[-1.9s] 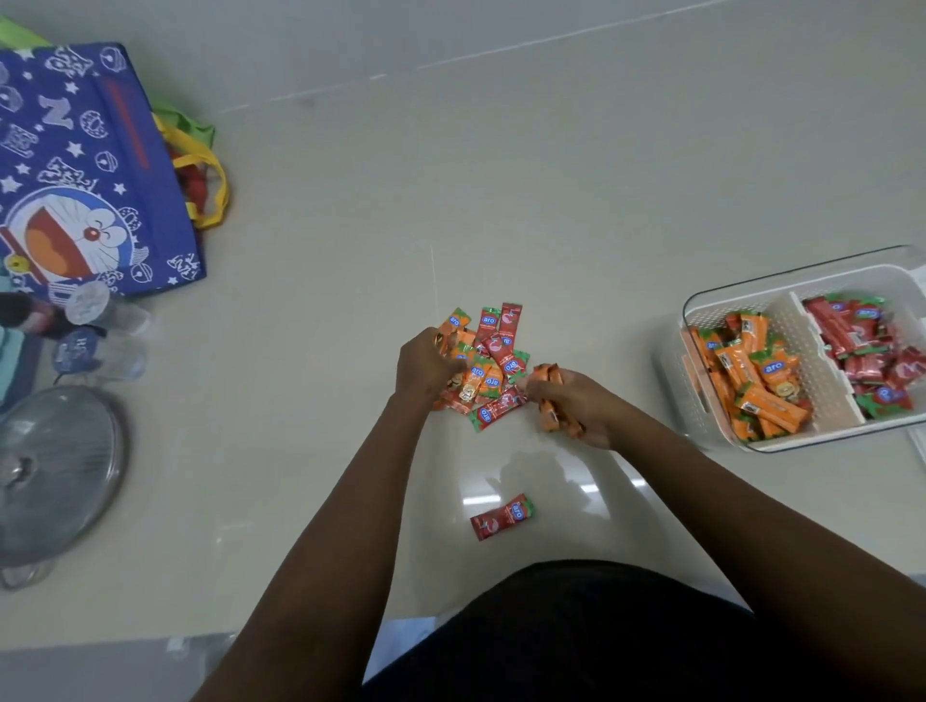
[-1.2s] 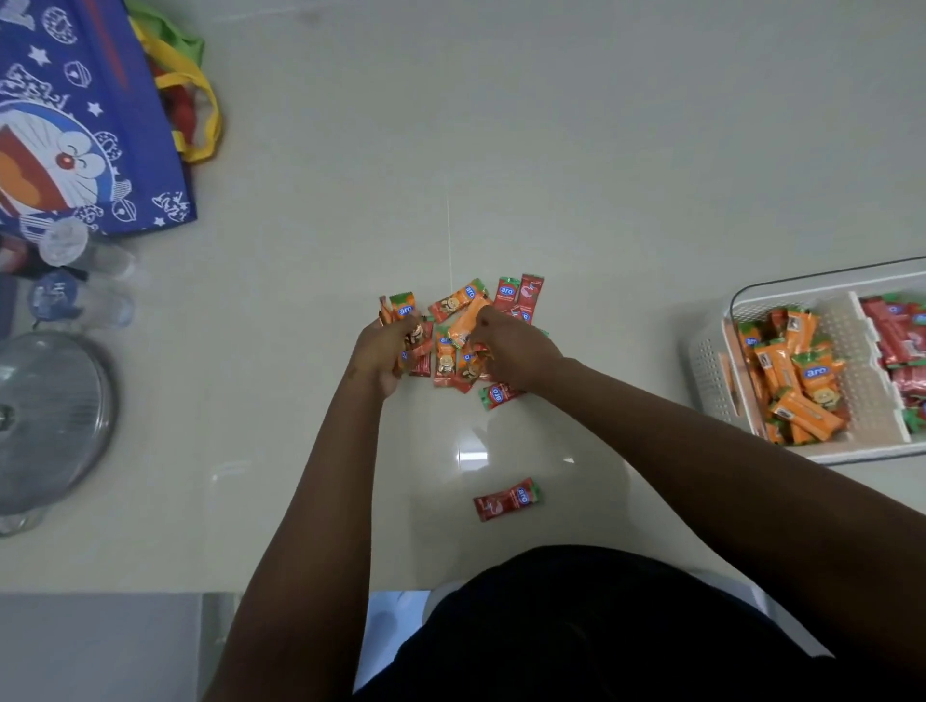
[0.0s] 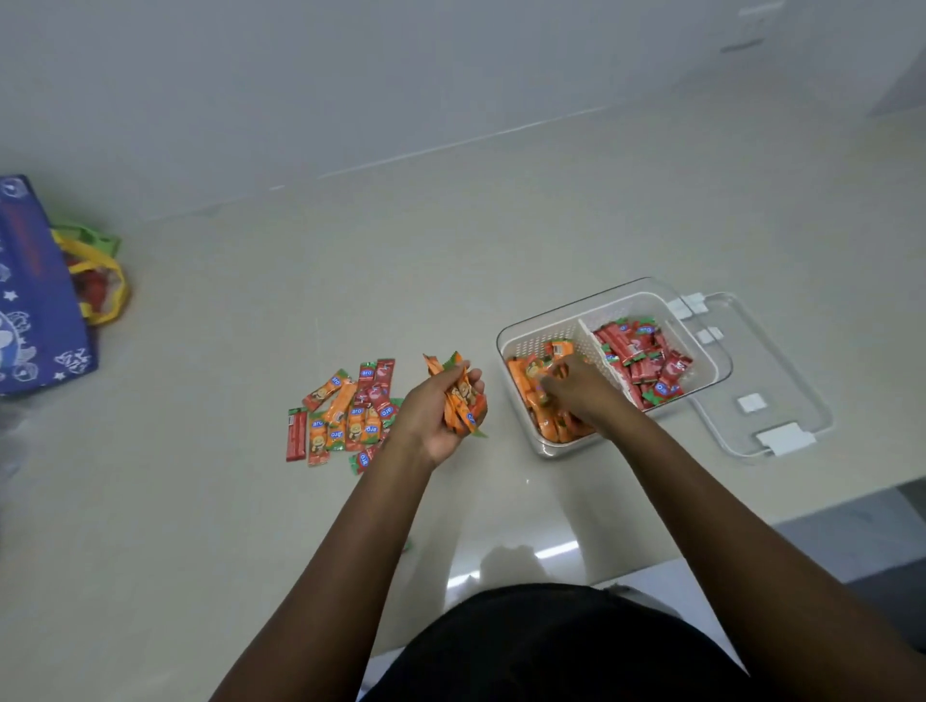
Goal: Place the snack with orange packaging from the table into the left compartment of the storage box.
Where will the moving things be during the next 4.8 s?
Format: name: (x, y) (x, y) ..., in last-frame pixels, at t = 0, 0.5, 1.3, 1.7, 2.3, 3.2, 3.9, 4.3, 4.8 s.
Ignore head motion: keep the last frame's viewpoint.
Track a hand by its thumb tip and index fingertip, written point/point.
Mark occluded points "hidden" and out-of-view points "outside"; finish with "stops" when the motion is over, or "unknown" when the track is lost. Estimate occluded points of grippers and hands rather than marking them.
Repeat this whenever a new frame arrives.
bunch of orange snack packets: (459, 394) (502, 389) hidden hidden hidden hidden hidden hidden hidden
bunch of red snack packets: (394, 556) (394, 556) (394, 556) (394, 556) (379, 562) (411, 391) (408, 398) (413, 401) (406, 433)
bunch of red snack packets: hidden hidden hidden hidden (369, 455) (374, 446) (250, 420) (286, 418) (322, 373)
left hand: (468, 365)/(474, 366) (512, 367)/(515, 364) (572, 369)/(562, 351) (470, 380)/(471, 372) (326, 501)/(333, 495) (381, 450)/(369, 429) (275, 428)/(269, 425) (293, 428)/(286, 437) (330, 383)/(340, 373)
right hand: (542, 374)/(553, 365) (599, 349)/(591, 338) (631, 327)/(627, 319) (517, 344)/(512, 334) (365, 558)/(362, 535) (381, 396)/(392, 394) (387, 400)/(377, 393) (391, 395)/(382, 391) (384, 428)/(401, 416)

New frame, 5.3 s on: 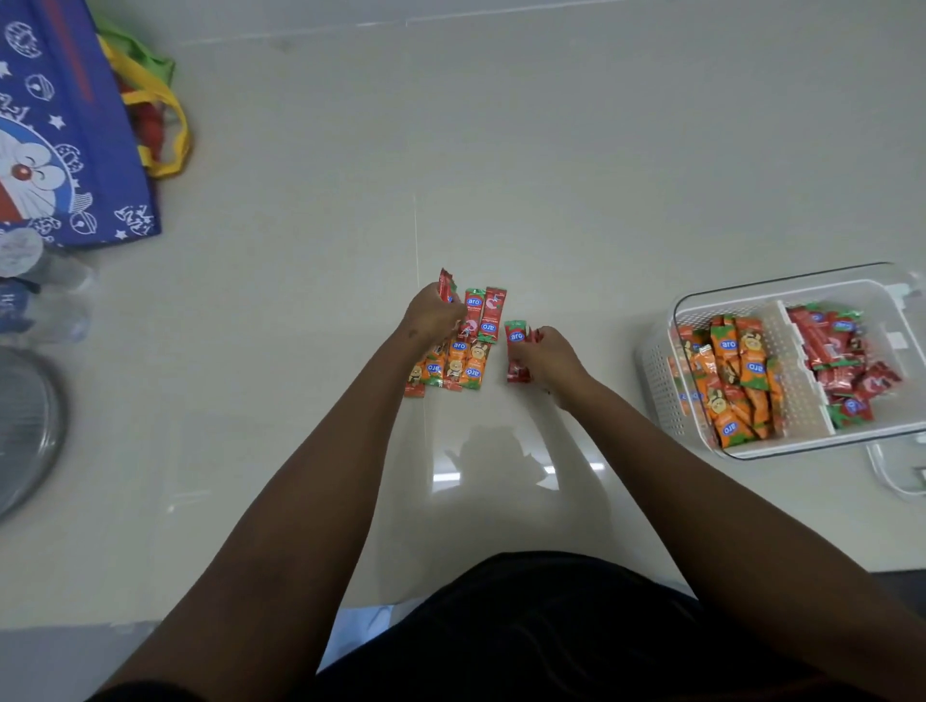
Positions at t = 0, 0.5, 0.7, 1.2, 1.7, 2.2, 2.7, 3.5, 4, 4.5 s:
bunch of red snack packets: (519, 352) (552, 347) (562, 344) (611, 355) (904, 331) (907, 348) hidden hidden hidden hidden
bunch of red snack packets: (447, 288) (475, 296) (502, 301) (517, 319) (693, 319) (850, 324) (885, 309) hidden hidden hidden
left hand: (462, 307)/(460, 307) (471, 308)/(463, 310) (493, 308)/(478, 302) (527, 324)/(528, 323) (694, 321)/(694, 322) (850, 330)/(834, 333) (863, 333)/(832, 308) (738, 355)/(744, 334) (421, 398)/(415, 384) (418, 368)/(397, 349)
right hand: (510, 347)/(518, 350) (523, 327)/(544, 343) (536, 325)/(550, 338) (592, 328)/(589, 328) (826, 317)/(819, 304) (848, 350)/(861, 333) outside (826, 353)/(845, 313) (513, 400)/(510, 377) (475, 348)/(490, 338)

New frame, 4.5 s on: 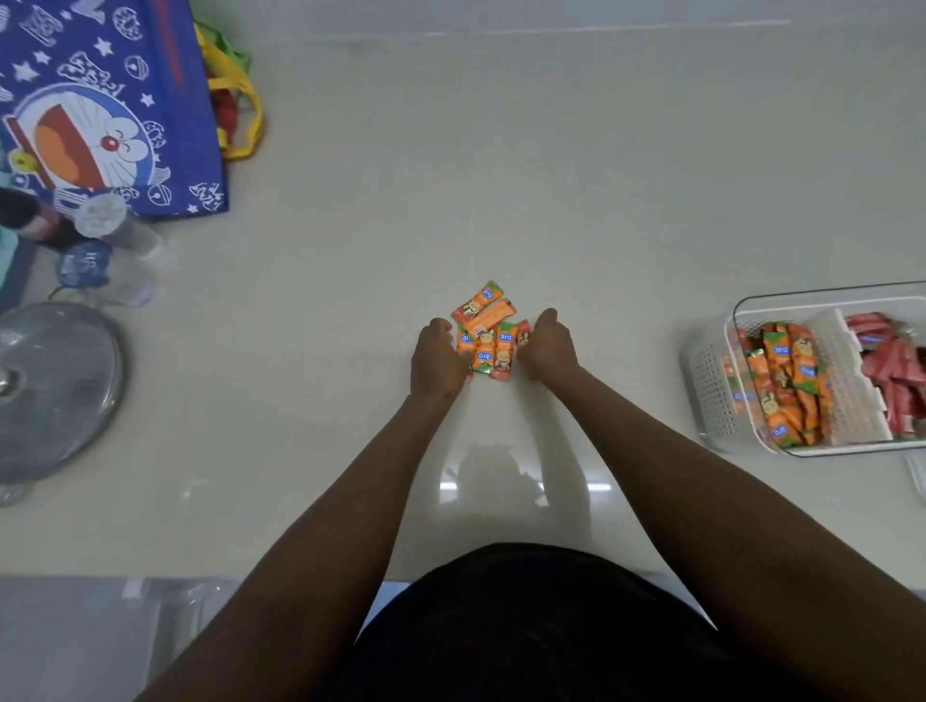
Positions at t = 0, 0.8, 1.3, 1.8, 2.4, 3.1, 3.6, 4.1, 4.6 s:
bunch of orange snack packets: (463, 344) (433, 340) (479, 339) (478, 299) (499, 300) (572, 338) (730, 334) (802, 347) hidden
bunch of orange snack packets: (522, 336) (465, 305) (534, 285) (583, 314) (602, 343) (774, 332) (783, 373) hidden hidden
left hand: (471, 353)/(451, 334) (439, 344)/(446, 339) (485, 352)/(467, 334) (477, 311)/(485, 302) (498, 307)/(481, 307) (581, 336)/(573, 351) (743, 332)/(731, 331) (803, 376)/(776, 332) (800, 377)/(797, 342)
right hand: (526, 339)/(540, 331) (480, 299)/(468, 295) (522, 268)/(528, 269) (572, 276)/(574, 294) (595, 309)/(598, 325) (749, 313)/(749, 325) (792, 393)/(812, 348) outside outside

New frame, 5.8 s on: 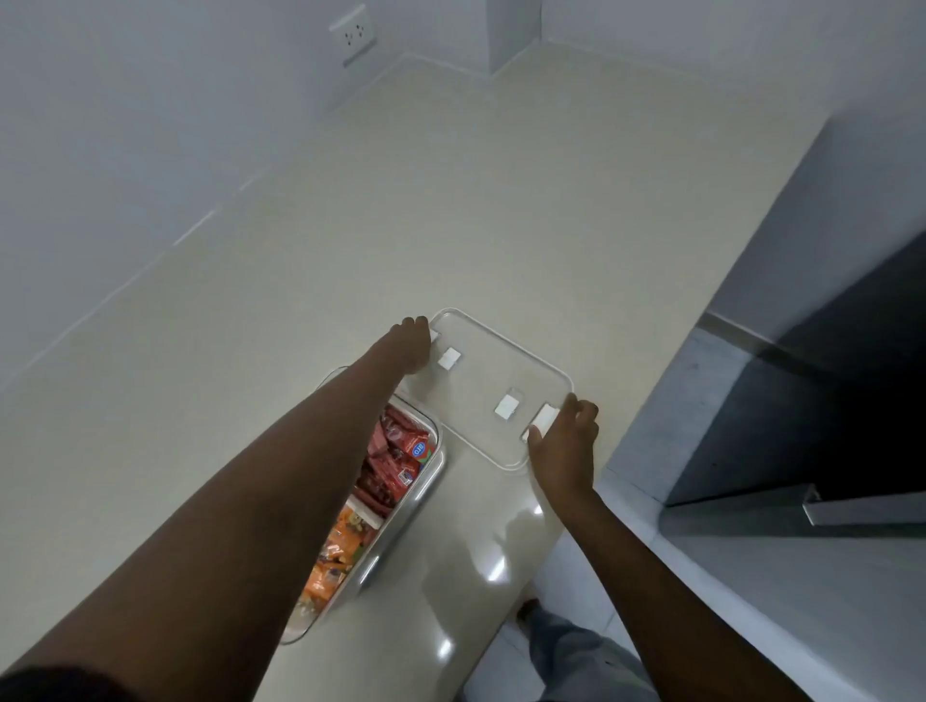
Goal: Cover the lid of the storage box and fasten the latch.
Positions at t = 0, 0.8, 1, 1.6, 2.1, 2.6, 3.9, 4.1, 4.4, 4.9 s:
clear lid with white latches: (483, 388) (491, 381) (491, 341) (324, 420) (326, 497) (331, 492) (339, 484) (336, 485) stops
left hand: (427, 346)/(416, 329) (417, 347)/(407, 346) (403, 309)/(392, 311) (209, 487)/(183, 494) (231, 593)/(214, 621) (234, 586)/(222, 623) (228, 555)/(243, 554) (213, 560)/(221, 567) (208, 561)/(230, 562) (201, 562)/(232, 548)
right hand: (532, 431)/(571, 401) (559, 405)/(582, 400) (566, 365)/(586, 356) (403, 338)/(408, 310) (365, 398)/(381, 392) (376, 390)/(389, 397) (375, 377)/(388, 386) (359, 375)/(386, 379) (360, 371)/(385, 390) (356, 367)/(372, 390)

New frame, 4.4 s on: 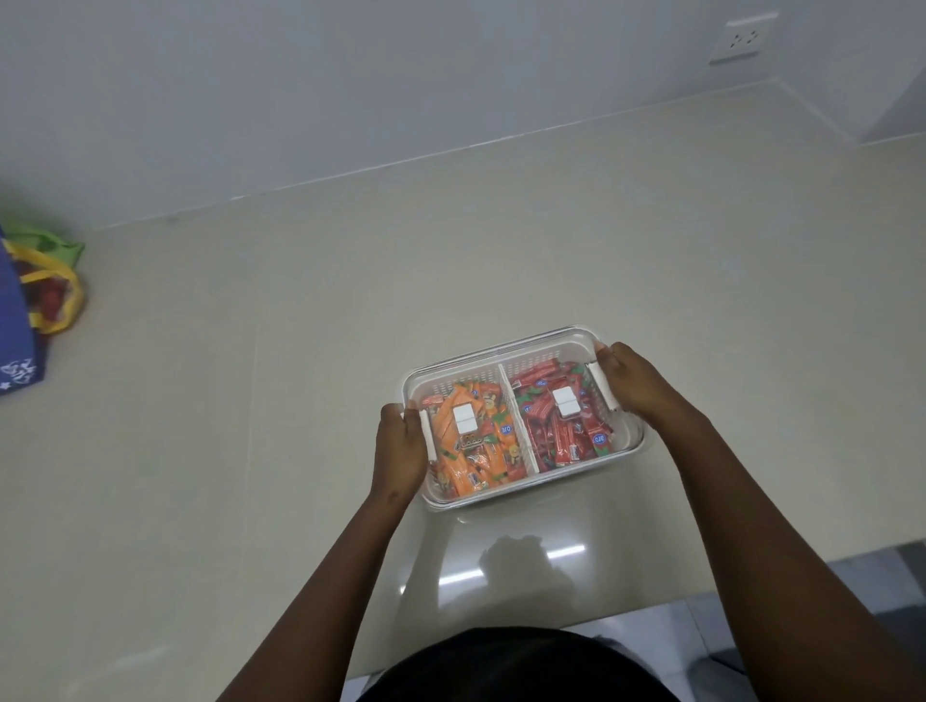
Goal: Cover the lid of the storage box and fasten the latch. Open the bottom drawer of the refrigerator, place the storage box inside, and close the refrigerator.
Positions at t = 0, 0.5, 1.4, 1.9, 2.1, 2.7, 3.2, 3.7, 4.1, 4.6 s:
left hand: (410, 401)/(414, 412) (405, 398)/(419, 404) (467, 412)/(420, 367) (534, 471)/(537, 435) (573, 508)/(589, 481) outside outside outside outside outside
right hand: (599, 341)/(600, 370) (599, 336)/(588, 362) (562, 360)/(580, 318) (595, 437)/(619, 396) (633, 500)/(667, 462) outside unknown

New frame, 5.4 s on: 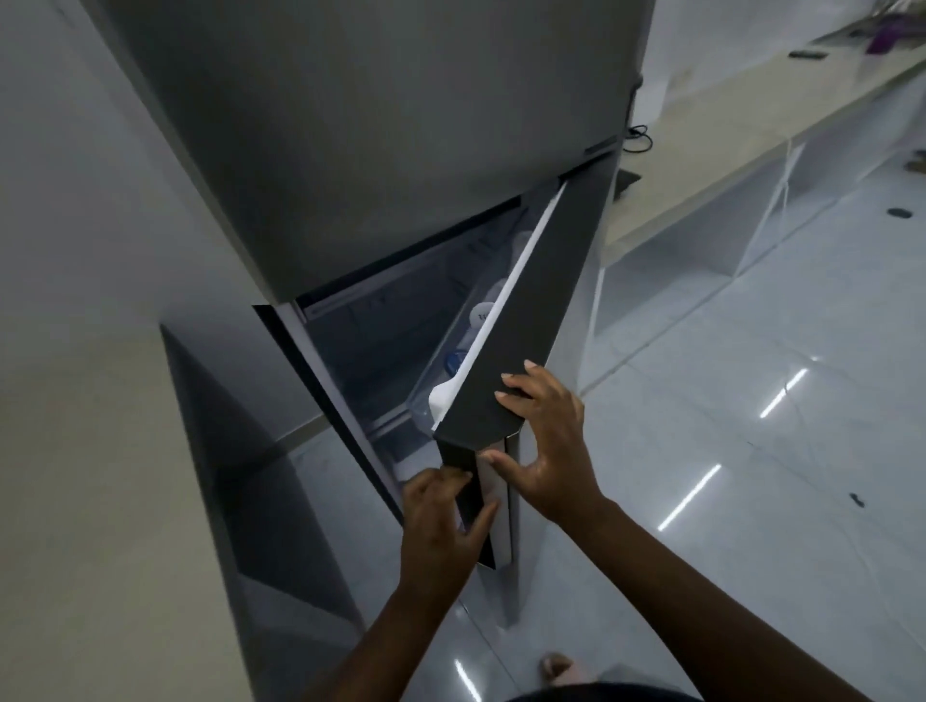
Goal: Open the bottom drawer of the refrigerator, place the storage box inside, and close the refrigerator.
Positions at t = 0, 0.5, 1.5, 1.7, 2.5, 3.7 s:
gray lower refrigerator door: (532, 369) (619, 374) (786, 394) (799, 382) (439, 585) hidden
left hand: (500, 507)/(471, 472) (647, 530)/(619, 471) (842, 509)/(879, 477) (755, 468)/(775, 439) outside outside
right hand: (481, 440)/(500, 387) (704, 436)/(679, 409) outside outside outside outside

